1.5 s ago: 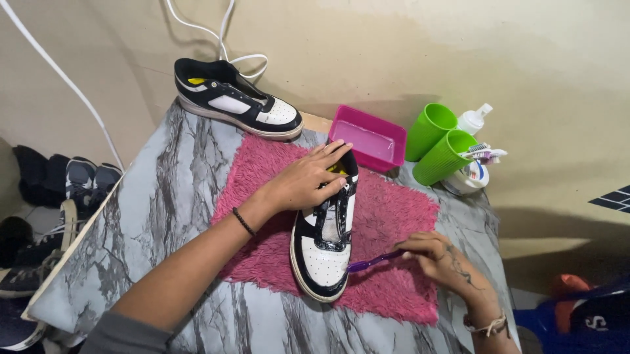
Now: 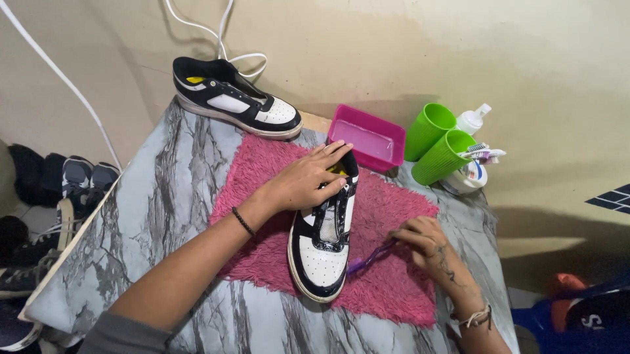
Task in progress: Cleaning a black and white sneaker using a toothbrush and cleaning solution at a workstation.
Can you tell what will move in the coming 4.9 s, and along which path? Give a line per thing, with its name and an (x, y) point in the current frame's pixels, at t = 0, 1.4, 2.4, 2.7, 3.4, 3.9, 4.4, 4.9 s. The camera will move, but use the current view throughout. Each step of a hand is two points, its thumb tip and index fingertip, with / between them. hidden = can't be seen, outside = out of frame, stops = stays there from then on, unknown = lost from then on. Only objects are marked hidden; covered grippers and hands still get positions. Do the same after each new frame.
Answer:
purple toothbrush: (380, 252) (377, 250) (387, 230) (390, 228) (354, 288) (348, 291) (351, 297) (364, 254)
right hand: (408, 244)/(389, 239) (397, 237)/(381, 227) (405, 234)/(394, 224) (398, 259)/(385, 254) (346, 327)/(348, 320) (339, 324)/(339, 317) (342, 339)/(344, 335) (401, 272)/(370, 236)

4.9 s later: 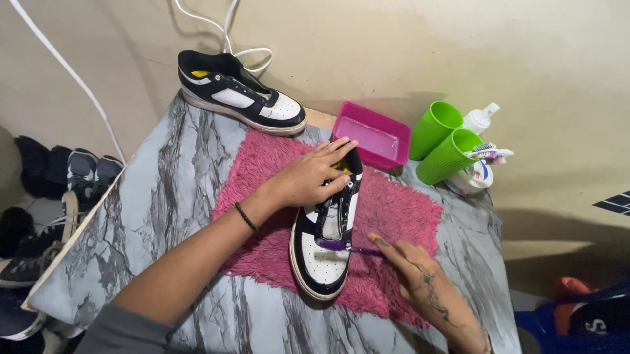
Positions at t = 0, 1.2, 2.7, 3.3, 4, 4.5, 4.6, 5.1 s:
purple toothbrush: (366, 252) (361, 241) (361, 234) (371, 201) (355, 231) (367, 208) (365, 220) (365, 208)
left hand: (350, 182)/(351, 182) (349, 181)/(353, 179) (339, 179)/(355, 166) (342, 174)/(347, 182) (341, 174)/(349, 174) (341, 173)/(346, 178) (342, 173)/(347, 180) (342, 164)/(321, 189)
right hand: (404, 271)/(373, 234) (384, 261)/(380, 243) (387, 253)/(380, 235) (398, 224)/(390, 206) (379, 249)/(367, 229) (391, 231)/(383, 209) (388, 239)/(380, 229) (394, 231)/(384, 209)

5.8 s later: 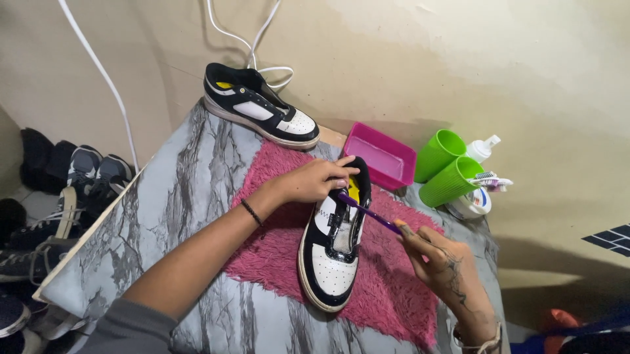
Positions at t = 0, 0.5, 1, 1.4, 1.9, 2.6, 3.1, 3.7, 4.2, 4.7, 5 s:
purple toothbrush: (377, 218) (378, 216) (376, 219) (380, 214) (379, 241) (369, 262) (376, 261) (369, 256) (381, 260) (407, 253) (435, 247)
left hand: (344, 185)/(361, 173) (344, 185)/(361, 177) (346, 186)/(360, 180) (345, 185)/(361, 176) (346, 186)/(361, 178) (347, 187)/(361, 179) (347, 186)/(362, 178) (346, 186)/(362, 179) (347, 187)/(362, 183) (347, 185)/(361, 184) (376, 194)/(362, 192)
right hand: (399, 245)/(396, 225) (400, 245)/(397, 227) (394, 248)/(393, 229) (398, 248)/(397, 228) (400, 274)/(396, 248) (391, 291)/(393, 269) (401, 293)/(397, 271) (388, 282)/(394, 264) (402, 290)/(400, 271) (436, 280)/(428, 266) (457, 271)/(450, 253)

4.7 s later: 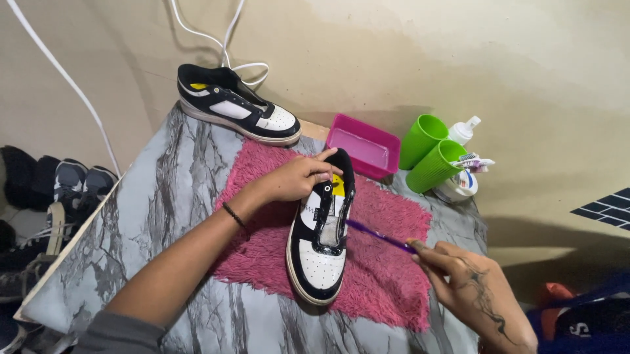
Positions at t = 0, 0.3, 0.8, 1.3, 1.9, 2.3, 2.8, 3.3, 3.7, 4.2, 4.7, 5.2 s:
black and white sneaker: (321, 229) (320, 229) (318, 225) (328, 217) (331, 209) (331, 218) (323, 228) (323, 231) (326, 231) (323, 229) (323, 230) (339, 224)
purple toothbrush: (392, 241) (419, 233) (458, 222) (470, 216) (451, 218) (438, 212) (420, 180) (393, 159) (380, 160) (369, 154) stops
left hand: (329, 178)/(343, 176) (356, 185)/(344, 184) (352, 193)/(342, 198) (341, 181)/(320, 187) (341, 180)/(338, 186) (333, 204)/(327, 207) (324, 245)/(336, 232) (282, 211)/(299, 191) (284, 210)/(300, 189) (282, 210)/(298, 189) (274, 204)/(288, 174) (285, 206)/(283, 195)
right hand: (422, 265)/(413, 252) (441, 255)/(434, 237) (477, 244)/(470, 232) (487, 240)/(490, 222) (472, 245)/(471, 231) (460, 237)/(458, 226) (436, 203)/(436, 209) (399, 174)/(403, 167) (390, 169)/(392, 163) (391, 166)/(392, 163) (365, 287)/(393, 225) (391, 250)/(408, 217)

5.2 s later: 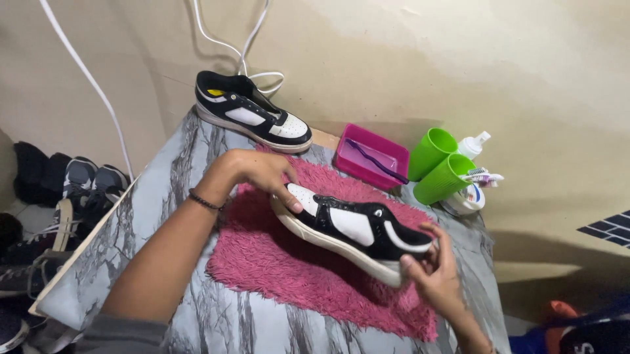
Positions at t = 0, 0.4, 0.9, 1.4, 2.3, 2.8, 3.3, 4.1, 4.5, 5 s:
black and white sneaker: (350, 232) (347, 232) (348, 235) (350, 233) (343, 233) (343, 227) (372, 199) (327, 224) (324, 219) (338, 231)
left hand: (299, 211)/(295, 201) (299, 226)/(270, 212) (310, 231)/(278, 209) (311, 220)/(299, 209) (304, 226)/(296, 222) (322, 185)/(316, 187) (329, 191)/(338, 161) (328, 221)/(320, 194) (326, 199)/(327, 185) (394, 184)/(397, 168)
right hand: (401, 260)/(418, 228) (414, 233)/(418, 224) (409, 245)/(416, 216) (395, 273)/(401, 229) (336, 263)/(343, 206) (332, 244)/(333, 202) (406, 230)/(424, 203) (379, 263)/(377, 220) (367, 246)/(354, 218) (370, 253)/(359, 224)

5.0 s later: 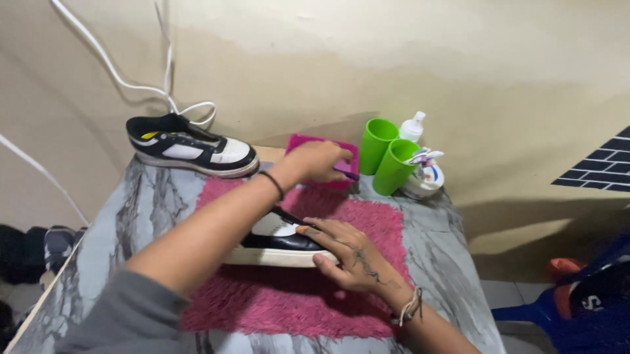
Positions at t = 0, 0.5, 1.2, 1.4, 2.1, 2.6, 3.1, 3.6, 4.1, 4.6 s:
black and white sneaker: (278, 241) (292, 236) (274, 228) (274, 228) (281, 225) stops
purple toothbrush: (335, 168) (334, 154) (288, 160) (290, 160) (289, 160) (277, 161) stops
left hand: (347, 180)/(348, 164) (363, 168)/(360, 170) (293, 171)/(291, 166) (288, 171)/(291, 168) (276, 164)/(283, 164) (265, 169)/(265, 171) stops
right hand: (314, 256)/(299, 230) (322, 252)/(312, 231) (341, 262)/(328, 238) (338, 263)/(326, 241) (341, 275)/(328, 238) (346, 276)/(328, 238) (345, 277)/(327, 238) (326, 278)/(328, 236) stops

